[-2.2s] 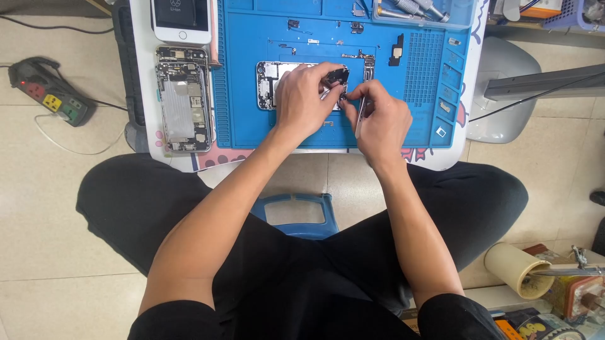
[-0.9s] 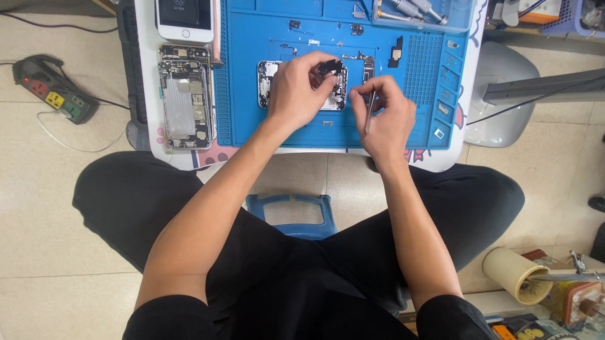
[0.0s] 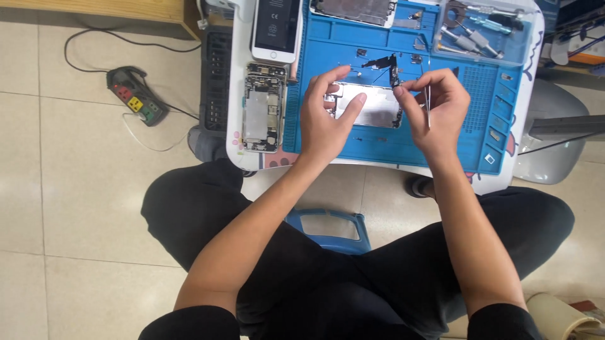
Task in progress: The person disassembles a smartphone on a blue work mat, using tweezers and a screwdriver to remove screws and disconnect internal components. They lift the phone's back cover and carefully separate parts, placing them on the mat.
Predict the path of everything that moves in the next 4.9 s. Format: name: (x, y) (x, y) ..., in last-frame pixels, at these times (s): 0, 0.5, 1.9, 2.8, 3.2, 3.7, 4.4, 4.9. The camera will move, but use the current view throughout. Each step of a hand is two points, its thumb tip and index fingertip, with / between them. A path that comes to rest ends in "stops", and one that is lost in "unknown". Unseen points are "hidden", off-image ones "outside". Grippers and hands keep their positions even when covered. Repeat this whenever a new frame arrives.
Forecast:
metal tweezers: (428, 106) (355, 26) hidden hidden hidden hidden (596, 218) (573, 235)
black flex cable assembly: (388, 66) (324, 2) (335, 2) stops
left hand: (363, 97)/(348, 70) (340, 104)/(339, 88) (278, 92)/(307, 137) (209, 152)/(188, 143) (206, 147)/(202, 141) (217, 139)/(210, 137) (204, 133)/(179, 121) (193, 155)/(192, 147)
right hand: (395, 84)/(414, 89) (333, 17)/(344, 21) outside (564, 144)/(576, 136) (578, 162)/(574, 153) (536, 155)/(547, 147) outside/(594, 196) (538, 236)/(555, 224)

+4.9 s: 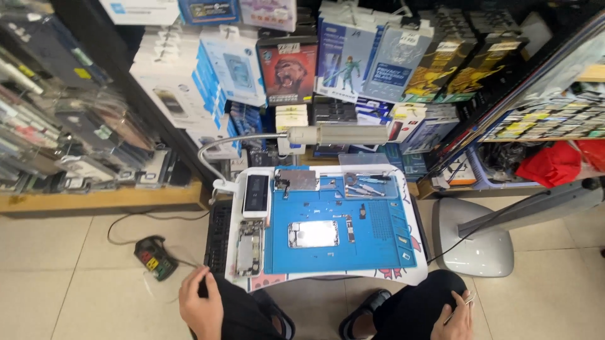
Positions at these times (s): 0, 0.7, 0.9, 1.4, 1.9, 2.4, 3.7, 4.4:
metal tweezers: (468, 299) hidden hidden hidden hidden hidden (450, 228) (434, 224)
left hand: (207, 274)/(207, 269) outside outside outside outside outside outside outside
right hand: (449, 306)/(455, 294) (446, 257)/(438, 255) (442, 252)/(435, 250) (445, 244)/(440, 242) (445, 236)/(444, 235) (450, 232)/(450, 233) (437, 224)/(443, 227) (420, 225)/(421, 227)

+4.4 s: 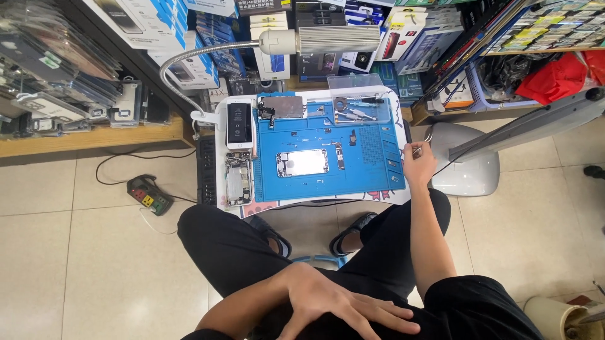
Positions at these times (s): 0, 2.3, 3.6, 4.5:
metal tweezers: (423, 144) (446, 164) hidden (434, 152)
left hand: outside/(381, 339) (347, 245)/(354, 243) (355, 270)/(352, 263) (366, 288)/(367, 265)
right hand: (409, 145)/(409, 148) (433, 164)/(431, 164) (415, 163)/(415, 162) (431, 163)/(427, 162)

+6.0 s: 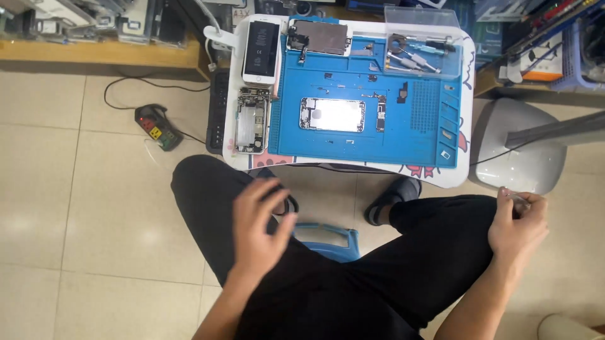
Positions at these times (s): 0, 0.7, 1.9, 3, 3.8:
metal tweezers: (517, 200) (511, 192) (393, 93) (373, 110) (374, 110)
left hand: (295, 213)/(288, 195) (176, 189)/(166, 179) (348, 130)/(353, 110) (348, 124)/(357, 112) (348, 125)/(357, 113)
right hand: (511, 192)/(520, 198) (501, 193)/(506, 185) (392, 91)/(395, 79) (375, 113)/(372, 108) (375, 112)/(373, 107)

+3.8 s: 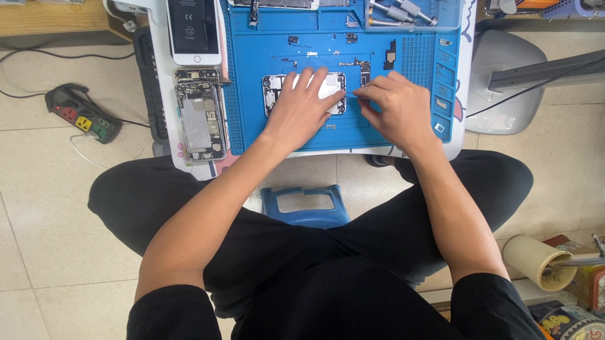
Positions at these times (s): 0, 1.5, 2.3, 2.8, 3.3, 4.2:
metal tweezers: (360, 97) (359, 97) (360, 96) (363, 85) (363, 92) (363, 91)
left hand: (327, 114)/(337, 97) (327, 114)/(337, 95) (327, 115)/(337, 93) (330, 114)/(335, 80) stops
right hand: (361, 100)/(358, 94) (359, 97)/(356, 96) (359, 95)/(357, 95) (361, 85)/(361, 80) (358, 87)/(358, 85) (357, 89)/(359, 86)

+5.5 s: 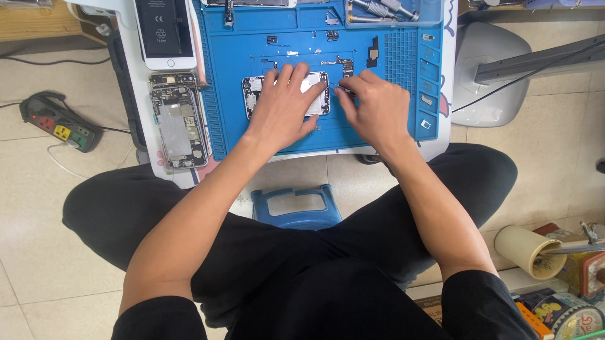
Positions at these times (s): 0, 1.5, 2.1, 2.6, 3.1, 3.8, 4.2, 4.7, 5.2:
metal tweezers: (343, 89) (345, 88) (338, 83) (338, 88) (333, 89) (350, 86) (347, 90) (346, 81) (349, 76)
black flex cable assembly: (228, 10) (228, 10) (228, 10) (228, 10) (228, 10) (228, 10) outside stops
left hand: (314, 117)/(321, 88) (314, 117)/(322, 88) (314, 117)/(318, 89) (314, 118)/(319, 89) (312, 100)/(314, 83) (265, 38)/(266, 40) (232, 30)/(242, 32) (305, 101)/(300, 78) (304, 112)/(304, 80)
right hand: (339, 87)/(341, 84) (340, 86)/(342, 84) (339, 85)/(341, 81) (340, 88)/(340, 84) (339, 90)/(337, 86) (341, 88)/(343, 80) (341, 94)/(343, 87) (345, 81)/(345, 75) (347, 76)/(345, 71)

